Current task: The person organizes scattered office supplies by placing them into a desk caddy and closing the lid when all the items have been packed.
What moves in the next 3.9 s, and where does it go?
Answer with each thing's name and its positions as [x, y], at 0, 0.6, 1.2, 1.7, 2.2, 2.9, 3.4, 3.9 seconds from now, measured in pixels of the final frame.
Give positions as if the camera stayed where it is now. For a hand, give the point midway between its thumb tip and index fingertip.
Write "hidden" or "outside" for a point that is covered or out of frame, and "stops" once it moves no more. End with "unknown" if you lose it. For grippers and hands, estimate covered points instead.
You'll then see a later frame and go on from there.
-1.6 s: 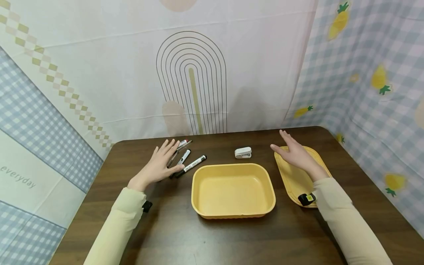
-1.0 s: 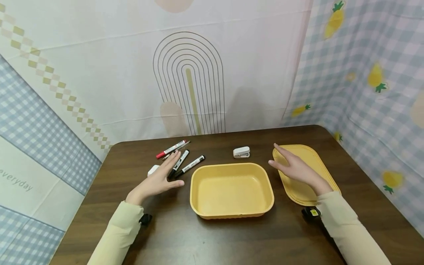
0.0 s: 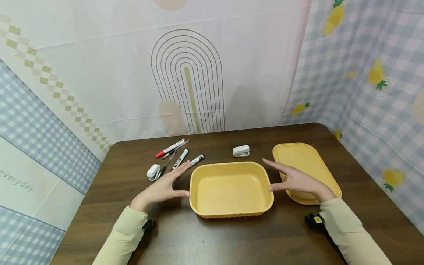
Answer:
yellow plastic box: [231, 190] [231, 190] [232, 190] [236, 187] stops
left hand: [192, 178] [196, 181] [198, 183] [202, 180] [205, 178] [205, 177] [209, 161] [221, 137]

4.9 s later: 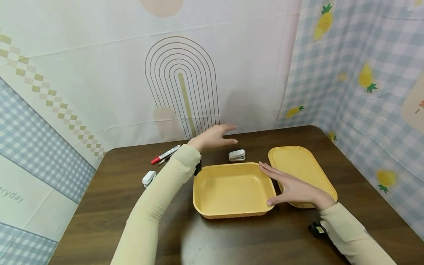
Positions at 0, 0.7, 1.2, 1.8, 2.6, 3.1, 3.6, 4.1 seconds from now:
small white stapler: [237, 155] [237, 155] [237, 155] [237, 155] [237, 155] [238, 155] [235, 151] [229, 137]
left hand: [238, 134] [246, 143] [244, 149] [243, 154] [241, 156] [241, 156] [237, 150] [231, 137]

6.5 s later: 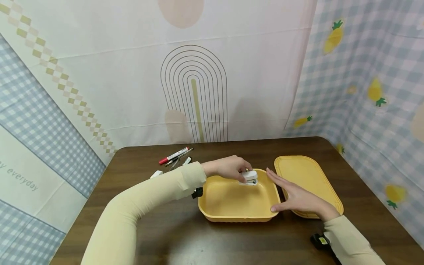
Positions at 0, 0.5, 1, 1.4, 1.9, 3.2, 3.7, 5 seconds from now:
small white stapler: [249, 177] [250, 186] stops
left hand: [251, 178] [253, 185] [256, 186] [256, 187] [256, 186] [244, 160] [216, 148] [175, 142]

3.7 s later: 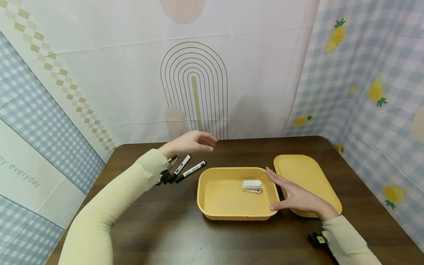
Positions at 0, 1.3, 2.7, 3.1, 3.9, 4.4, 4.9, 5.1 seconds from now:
left hand: [216, 146] [175, 140] [159, 151] [158, 155] [160, 164] [160, 168] stops

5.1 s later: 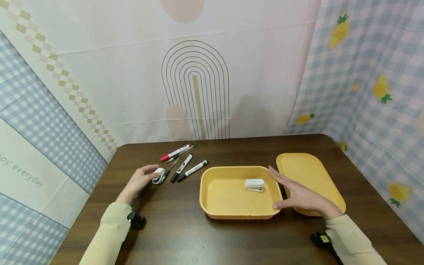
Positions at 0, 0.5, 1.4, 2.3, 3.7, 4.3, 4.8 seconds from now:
small white stapler: [158, 175] [159, 175] [158, 176] [157, 175] [143, 152] [151, 144] [166, 136]
left hand: [162, 169] [163, 171] [162, 173] [162, 172] [148, 149] [156, 141] [170, 133]

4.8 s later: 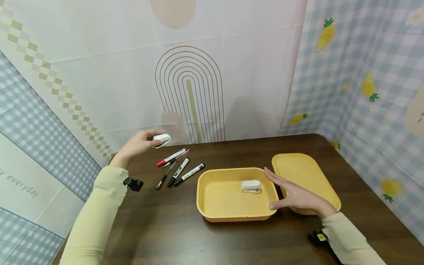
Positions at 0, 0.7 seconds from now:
small white stapler: [162, 141] [184, 133]
left hand: [166, 137] [188, 131]

